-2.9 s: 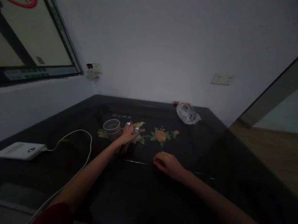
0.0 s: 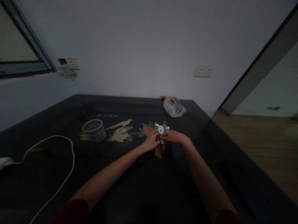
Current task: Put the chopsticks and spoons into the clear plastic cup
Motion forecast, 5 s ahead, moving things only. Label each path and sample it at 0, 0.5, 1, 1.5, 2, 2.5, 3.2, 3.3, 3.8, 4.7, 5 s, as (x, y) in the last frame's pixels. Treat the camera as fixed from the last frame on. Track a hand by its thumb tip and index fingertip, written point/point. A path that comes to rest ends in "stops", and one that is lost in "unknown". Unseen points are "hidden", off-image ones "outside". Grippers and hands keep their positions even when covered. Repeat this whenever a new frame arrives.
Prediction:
clear plastic cup: (95, 131) (95, 131) (95, 131) (95, 131) (95, 131) (97, 131) (143, 126) (144, 128) stops
left hand: (160, 140)/(162, 137) (159, 142)/(161, 137) (150, 137)/(154, 132) (85, 118)/(90, 116) (78, 132)/(82, 129) (91, 131)/(94, 130) (137, 127)/(139, 126) (138, 128)/(139, 127) stops

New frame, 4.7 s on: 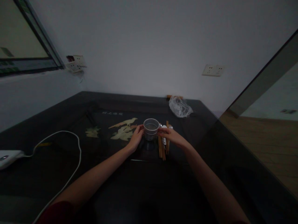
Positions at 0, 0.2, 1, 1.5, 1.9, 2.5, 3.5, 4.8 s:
pair of wooden chopsticks: (168, 141) (168, 141) (168, 141) (168, 141) (168, 141) (168, 141) (168, 136) (174, 122)
left hand: (144, 129)/(146, 126) (144, 129)/(146, 126) (144, 128)/(145, 125) (135, 121)/(134, 116) (158, 144)/(163, 143) (162, 159)/(168, 158) (164, 163)/(169, 155) (163, 155)/(167, 147)
right hand: (158, 135)/(153, 131) (157, 135)/(153, 131) (161, 133)/(157, 129) (166, 128)/(163, 126) (173, 125)/(170, 124) (170, 129)/(170, 131) (166, 134)/(170, 130) (173, 119)/(174, 119)

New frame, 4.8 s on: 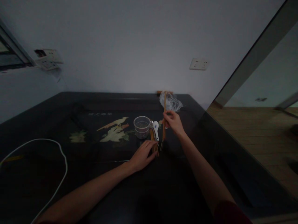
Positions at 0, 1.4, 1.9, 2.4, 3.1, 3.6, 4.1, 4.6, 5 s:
pair of wooden chopsticks: (164, 118) (150, 125) (149, 126) (149, 129) (148, 124) (152, 93) (141, 106) (140, 109) (139, 109)
left hand: (156, 152)/(159, 143) (149, 146)/(148, 148) (147, 146)/(147, 146) (137, 137)/(135, 128) (144, 135)/(138, 124) stops
right hand: (163, 114)/(164, 115) (147, 134)/(146, 134) (147, 134)/(148, 134) (148, 135)/(149, 136) (148, 129)/(150, 132) (154, 99)/(155, 99) (141, 110)/(144, 114) (140, 115)/(142, 117) (140, 114)/(143, 118)

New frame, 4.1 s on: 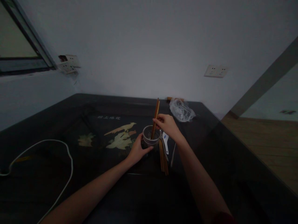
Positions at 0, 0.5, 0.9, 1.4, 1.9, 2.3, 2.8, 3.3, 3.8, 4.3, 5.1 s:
left hand: (152, 147)/(147, 133) (153, 147)/(148, 133) (152, 147)/(148, 134) (152, 147)/(147, 134) (153, 147)/(147, 134) (152, 147)/(147, 133) (152, 147)/(147, 134) (152, 147)/(147, 134) (153, 147)/(148, 134) (153, 147)/(148, 134) (150, 145)/(142, 129)
right hand: (153, 120)/(155, 124) (151, 124)/(153, 127) (151, 124)/(153, 128) (150, 123)/(153, 126) (150, 123)/(152, 126) (150, 122)/(151, 125) (152, 121)/(152, 123) (152, 121)/(152, 123) (152, 121)/(152, 123) (153, 119)/(152, 122) (168, 137)/(170, 141)

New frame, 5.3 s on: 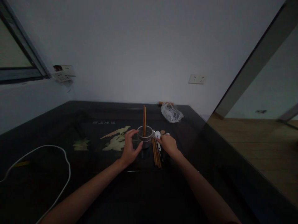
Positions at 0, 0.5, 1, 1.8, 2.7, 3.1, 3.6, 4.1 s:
white soup spoon: (158, 136) (160, 136) (163, 135) stops
metal spoon: (154, 133) (155, 133) (159, 133) stops
left hand: (142, 142)/(139, 133) (155, 163)/(159, 158) (154, 163)/(158, 157) (155, 158)/(153, 157) (152, 161)/(149, 162) (153, 155)/(148, 155) (152, 155)/(147, 156) (156, 152)/(151, 154)
right hand: (156, 137)/(161, 141) (158, 141)/(160, 142) (161, 141)/(162, 143) (159, 140)/(161, 140) (158, 143)/(159, 144) (157, 143)/(159, 143) (158, 140)/(160, 141) (157, 134)/(158, 142)

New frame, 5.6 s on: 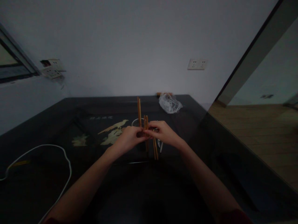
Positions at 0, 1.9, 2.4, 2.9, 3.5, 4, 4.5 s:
clear plastic cup: (137, 124) (141, 129) stops
pair of wooden chopsticks: (146, 131) (133, 110) (133, 111) (133, 113) (135, 114) stops
left hand: (149, 137)/(147, 138) (136, 115)/(135, 115) (136, 116)/(135, 116) (135, 117)/(134, 119) (136, 118)/(134, 118) (136, 117)/(135, 118) (129, 111)/(130, 110)
right hand: (144, 132)/(145, 134) (139, 137)/(142, 122) stops

